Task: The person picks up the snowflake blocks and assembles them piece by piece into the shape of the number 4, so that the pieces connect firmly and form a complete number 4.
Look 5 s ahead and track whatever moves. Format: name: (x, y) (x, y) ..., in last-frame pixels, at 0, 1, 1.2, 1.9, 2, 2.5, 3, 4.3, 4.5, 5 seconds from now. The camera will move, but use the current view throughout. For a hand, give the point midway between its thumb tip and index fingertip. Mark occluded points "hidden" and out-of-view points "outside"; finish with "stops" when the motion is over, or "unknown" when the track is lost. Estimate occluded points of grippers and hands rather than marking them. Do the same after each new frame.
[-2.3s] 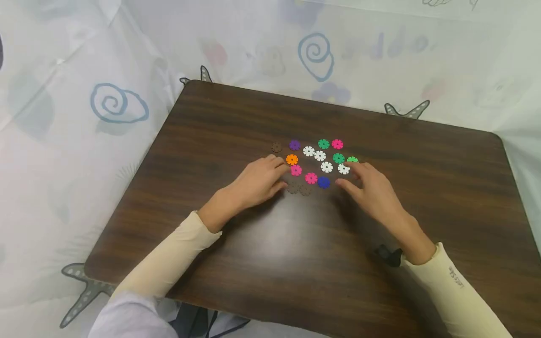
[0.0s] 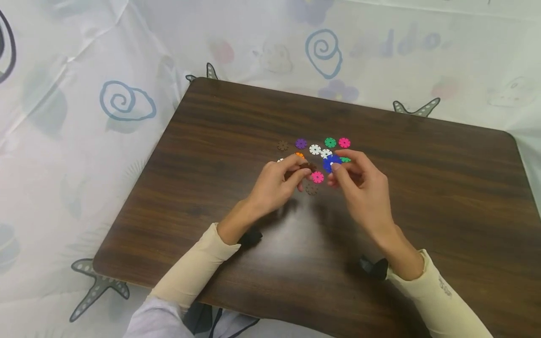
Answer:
blue snowflake block: (332, 164) (326, 166) (326, 169) (313, 166) (313, 167) (311, 168) (312, 169) (317, 170) stops
pink snowflake block: (317, 177) (317, 177) (317, 177) (317, 177) (317, 177) (317, 177) (325, 174) (331, 166) stops
right hand: (327, 161) (321, 165) (320, 168) (322, 168) (318, 173) (311, 180) (319, 172) (327, 167) stops

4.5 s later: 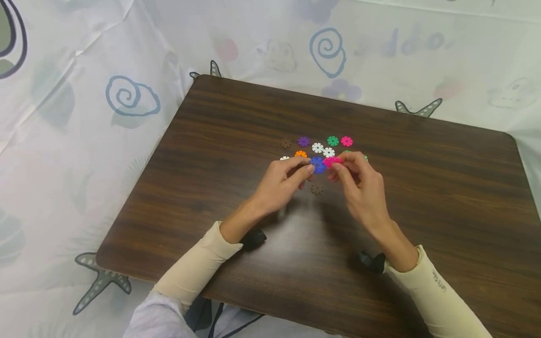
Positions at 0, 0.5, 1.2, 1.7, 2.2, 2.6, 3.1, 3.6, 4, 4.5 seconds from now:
blue snowflake block: (318, 165) (320, 164) (313, 161) (305, 162) (309, 164) (310, 165) (308, 166) (305, 163) stops
pink snowflake block: (332, 162) (336, 160) (326, 162) (319, 164) (322, 167) (324, 167) (323, 168) (319, 163) stops
brown snowflake block: (317, 189) (317, 189) (317, 189) (317, 189) (317, 189) (318, 189) (320, 188) (325, 178) (335, 167) (337, 164)
right hand: (327, 164) (325, 163) (316, 166) (312, 176) (311, 186) (308, 188) (312, 191) (315, 177) (326, 165) (331, 159)

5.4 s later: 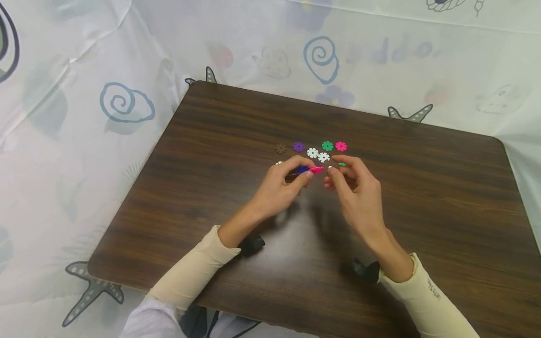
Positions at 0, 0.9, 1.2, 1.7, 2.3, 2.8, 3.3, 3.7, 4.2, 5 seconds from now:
light green snowflake block: (356, 164) (356, 164) (356, 164) (356, 164) (356, 164) (356, 164) (356, 166) (357, 171) (352, 176) (349, 166)
right hand: (323, 165) (320, 166) (319, 166) (325, 168) (339, 171) (352, 165) (349, 167) (352, 172) (347, 173) (344, 164)

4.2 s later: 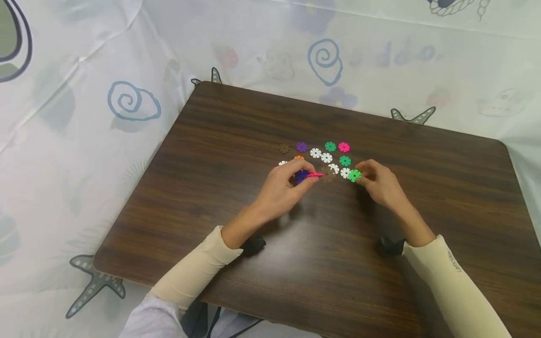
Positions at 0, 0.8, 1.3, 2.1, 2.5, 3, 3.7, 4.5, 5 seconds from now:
pink snowflake block: (315, 175) (315, 174) (315, 174) (312, 173) (310, 172) (311, 169) (303, 176) (304, 179) (306, 181)
brown snowflake block: (328, 174) (328, 173) (327, 174) (324, 173) (322, 173) (324, 168) (314, 173) (316, 177) (319, 179)
light green snowflake block: (354, 176) (350, 165) (344, 168) (338, 170) (334, 170) (337, 166) (327, 172) (328, 177) (331, 178)
right hand: (349, 174) (346, 164) (340, 167) (334, 169) (331, 169) (332, 166) (338, 163) (347, 168) (338, 170)

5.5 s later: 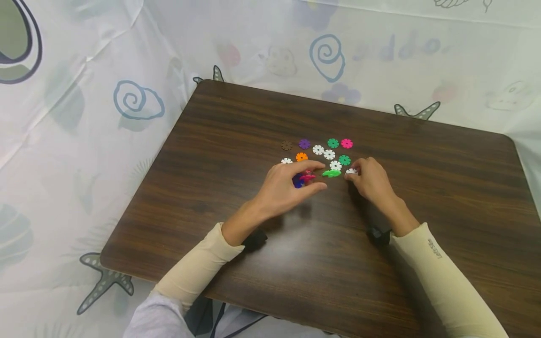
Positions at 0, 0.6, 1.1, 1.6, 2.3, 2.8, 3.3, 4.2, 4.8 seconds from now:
pink snowflake block: (307, 177) (305, 175) (306, 176) (305, 177) (305, 176) (303, 175) (300, 176) (292, 177) (295, 180)
light green snowflake block: (331, 174) (328, 171) (329, 172) (328, 172) (327, 170) (325, 170) (323, 171) stops
white snowflake block: (351, 172) (347, 172) (345, 168) (343, 169) (338, 168) (336, 168) (333, 169) (326, 169) (329, 172)
left hand: (318, 178) (315, 176) (315, 176) (315, 177) (316, 175) (315, 174) (313, 175) (307, 174) (309, 177)
right hand: (342, 172) (339, 173) (338, 164) (338, 164) (333, 163) (330, 162) (325, 163) (349, 164) (354, 163)

